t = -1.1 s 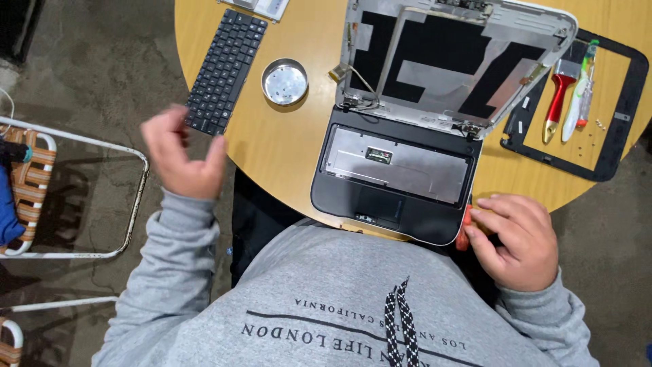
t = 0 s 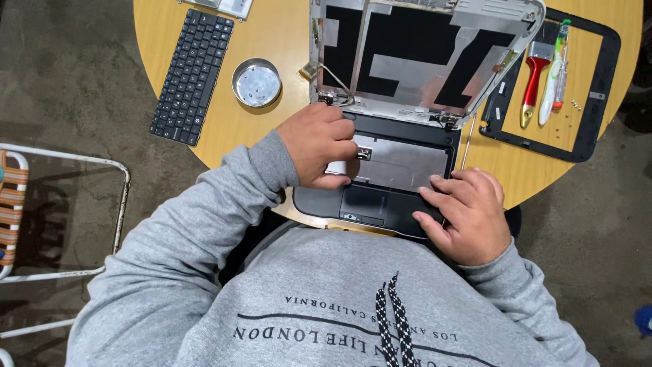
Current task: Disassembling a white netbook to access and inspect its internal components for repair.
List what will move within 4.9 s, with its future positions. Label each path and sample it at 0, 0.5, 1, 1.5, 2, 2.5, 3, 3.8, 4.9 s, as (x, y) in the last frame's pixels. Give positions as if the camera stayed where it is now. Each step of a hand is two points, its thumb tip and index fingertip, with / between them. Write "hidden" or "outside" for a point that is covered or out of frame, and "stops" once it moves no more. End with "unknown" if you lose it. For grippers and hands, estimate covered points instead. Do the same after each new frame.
silver metal cover plate: (390, 166) (391, 164) (389, 166) (384, 170) (378, 165) (167, 81) (185, 67) (184, 80) (184, 80)
left hand: (352, 180)/(347, 152) (351, 179)/(344, 151) (363, 196)/(346, 152) (350, 194)/(347, 159) (345, 187)/(339, 152) (185, 128)/(144, 120) (204, 93)/(171, 92) (334, 186)/(324, 158) (305, 166)/(278, 116)
right hand: (419, 213)/(421, 192) (420, 214)/(430, 196) (413, 216)/(426, 191) (411, 219)/(431, 176) (414, 222)/(445, 168) (414, 223)/(435, 179) (414, 224)/(436, 182) (415, 214)/(432, 181) (445, 205)/(448, 190)

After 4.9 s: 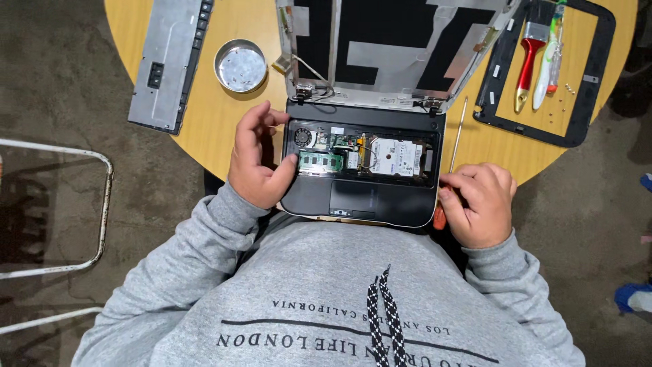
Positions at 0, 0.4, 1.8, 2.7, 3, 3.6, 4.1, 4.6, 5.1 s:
orange-handled screwdriver: (449, 177) (449, 177) (499, 188) (337, 116) (258, 89) (240, 96) (287, 125) (300, 139) hidden
left hand: (296, 156)/(266, 104) (281, 156)/(271, 108) (322, 188)/(327, 167) (353, 183)/(354, 158) (331, 169)/(334, 157) (329, 167)/(330, 160) (329, 166)/(330, 159) (339, 172)/(338, 155) (374, 169)/(378, 171)
right hand: (438, 193)/(440, 178) (426, 249)/(441, 178) (506, 207)/(522, 199) (446, 226)/(511, 208) (428, 215)/(486, 193) (427, 220)/(483, 199) (419, 221)/(438, 196) (438, 185)/(413, 194) (429, 154)/(404, 172)

